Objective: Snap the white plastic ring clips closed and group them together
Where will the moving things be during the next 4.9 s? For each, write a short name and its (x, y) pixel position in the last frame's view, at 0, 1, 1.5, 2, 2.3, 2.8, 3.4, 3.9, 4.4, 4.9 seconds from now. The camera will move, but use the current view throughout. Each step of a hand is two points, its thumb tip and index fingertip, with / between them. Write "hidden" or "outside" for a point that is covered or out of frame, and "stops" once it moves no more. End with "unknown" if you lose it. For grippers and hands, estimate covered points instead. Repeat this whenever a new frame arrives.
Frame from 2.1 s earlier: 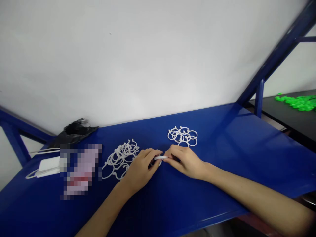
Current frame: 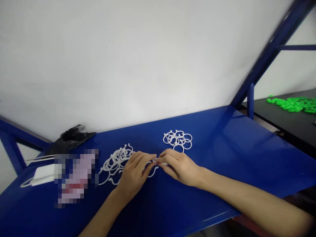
white plastic ring clip: (159, 163) (162, 170) (180, 135) hidden hidden hidden hidden hidden hidden hidden
white plastic ring clip: (151, 170) (151, 170) (151, 169) (157, 160) (159, 162) (162, 171) (166, 146) (179, 134) hidden hidden
white plastic ring clip: hidden hidden hidden hidden hidden hidden hidden (143, 159) (149, 159) (155, 165)
left hand: (154, 162)/(156, 158) (155, 161)/(154, 158) (156, 166)/(157, 163) (155, 163)/(154, 162) (155, 162)/(150, 164) (155, 166)/(155, 167) (153, 161)/(149, 153) (158, 169)/(160, 163) (139, 158)/(147, 151) (143, 158)/(150, 154)
right hand: (161, 166)/(157, 162) (161, 163)/(157, 165) (180, 134)/(177, 132) (172, 142)/(167, 137) (159, 173)/(154, 158) (161, 166)/(158, 168) (169, 144)/(162, 143) (178, 129)/(176, 130) (173, 135)/(170, 134) (160, 169)/(162, 166)

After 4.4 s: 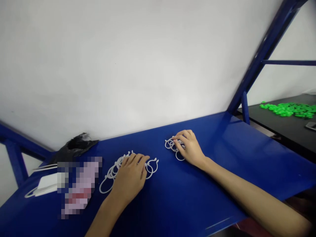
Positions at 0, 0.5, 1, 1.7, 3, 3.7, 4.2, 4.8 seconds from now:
white plastic ring clip: (148, 171) (151, 169) (149, 167) (160, 174) (166, 182) (177, 142) hidden hidden
white plastic ring clip: (153, 166) (159, 172) (162, 159) (157, 162) (157, 162) (157, 162) (157, 164) (167, 174)
left hand: (143, 165)/(150, 158) (147, 165)/(154, 161) (145, 164)/(155, 154) (156, 166)/(157, 169) (159, 172)/(159, 179) (158, 169)/(157, 155) (160, 167)/(155, 152) (160, 169)/(161, 168)
right hand: (175, 141)/(172, 140) (164, 176)/(165, 173) (168, 160)/(163, 157) (164, 166)/(164, 161) (167, 176)/(163, 180) (178, 138)/(173, 136) (164, 164)/(162, 160) (165, 168)/(161, 169)

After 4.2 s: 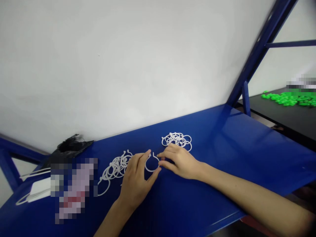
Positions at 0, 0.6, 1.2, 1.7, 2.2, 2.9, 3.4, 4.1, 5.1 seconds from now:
white plastic ring clip: (152, 163) (163, 173) (162, 176) (163, 180) (161, 171) (176, 135) hidden hidden hidden
white plastic ring clip: hidden hidden hidden hidden hidden hidden (139, 158) (157, 164) (155, 162)
left hand: (156, 166)/(151, 151) (155, 168)/(157, 166) (151, 168)/(155, 171) (155, 171)/(155, 172) (154, 166)/(149, 162) (135, 158)/(130, 153) (139, 159)/(143, 156) (154, 165)/(157, 157) (157, 166)/(157, 159)
right hand: (159, 163)/(158, 158) (161, 166)/(158, 167) (161, 169)/(157, 170) (161, 171)/(159, 174) (159, 169)/(156, 166) (176, 130)/(175, 132) (173, 133)/(172, 134) (160, 168)/(155, 165) (162, 161)/(163, 163)

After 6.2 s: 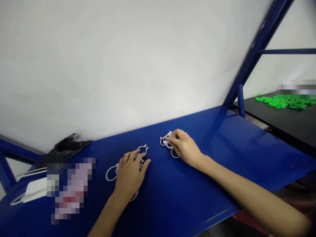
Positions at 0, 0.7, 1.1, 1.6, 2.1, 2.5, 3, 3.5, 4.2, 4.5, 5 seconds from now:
white plastic ring clip: (142, 151) (150, 155) (153, 163) (160, 171) (159, 180) (164, 153) (167, 152) stops
white plastic ring clip: hidden hidden hidden hidden hidden hidden (143, 165) (145, 162) (152, 172) (154, 168) (157, 174)
white plastic ring clip: hidden hidden hidden hidden hidden hidden hidden hidden (150, 168) (159, 173) (160, 179)
left hand: (148, 159)/(146, 154) (150, 163)/(151, 162) (154, 167)/(152, 161) (152, 170)/(156, 167) (152, 171)/(153, 178) (147, 165)/(144, 160) (146, 164)/(149, 158) (148, 166)/(152, 160) (154, 175)/(148, 172) (151, 171)/(152, 166) (148, 169)/(153, 173)
right hand: (171, 142)/(165, 139) (162, 157)/(159, 152) (158, 171)/(158, 168) (160, 163)/(160, 163) (160, 174)/(159, 180) (164, 150)/(161, 149) (164, 149)/(160, 147) (158, 165)/(156, 164) (157, 171)/(155, 169) (159, 168)/(153, 164) (159, 171)/(154, 171)

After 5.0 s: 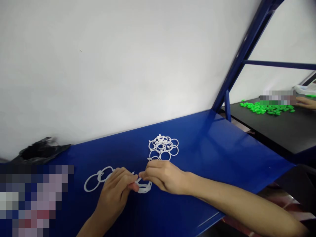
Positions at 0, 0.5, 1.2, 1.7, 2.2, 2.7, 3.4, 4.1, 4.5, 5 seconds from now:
white plastic ring clip: (142, 182) (142, 187) (146, 170) (145, 173) (159, 143) hidden hidden hidden hidden hidden
white plastic ring clip: (145, 188) (148, 188) (142, 168) (140, 174) (137, 166) (138, 165) (140, 169) (139, 185) (142, 182) (139, 179)
left hand: (133, 177)/(138, 181) (135, 180)/(139, 186) (151, 181)/(141, 181) (148, 178)/(146, 177) (138, 177)/(142, 172) (142, 174)/(144, 173) (142, 179)/(144, 173) unknown
right hand: (145, 178)/(140, 179) (146, 181)/(141, 185) (148, 163)/(152, 167) (146, 171)/(149, 171) (157, 143)/(155, 142) (154, 144)/(153, 142) (146, 166)/(143, 167) (141, 180)/(139, 176) (142, 176)/(143, 174) (143, 179)/(139, 171)

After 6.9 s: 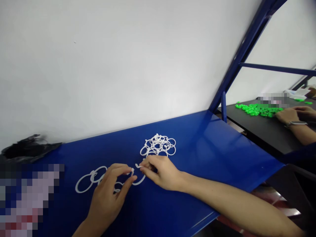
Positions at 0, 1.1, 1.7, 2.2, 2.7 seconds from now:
white plastic ring clip: (138, 176) (141, 177) (156, 142) hidden hidden
white plastic ring clip: hidden hidden (125, 179) (130, 174) (141, 176)
left hand: (134, 176)/(131, 171) (136, 174)/(133, 174) (128, 171)/(130, 169) (128, 171)/(134, 159) (133, 175)/(135, 166)
right hand: (142, 170)/(141, 170) (142, 173)/(138, 172) (154, 146)/(151, 142) (137, 182)/(137, 171) (143, 169)/(143, 170)

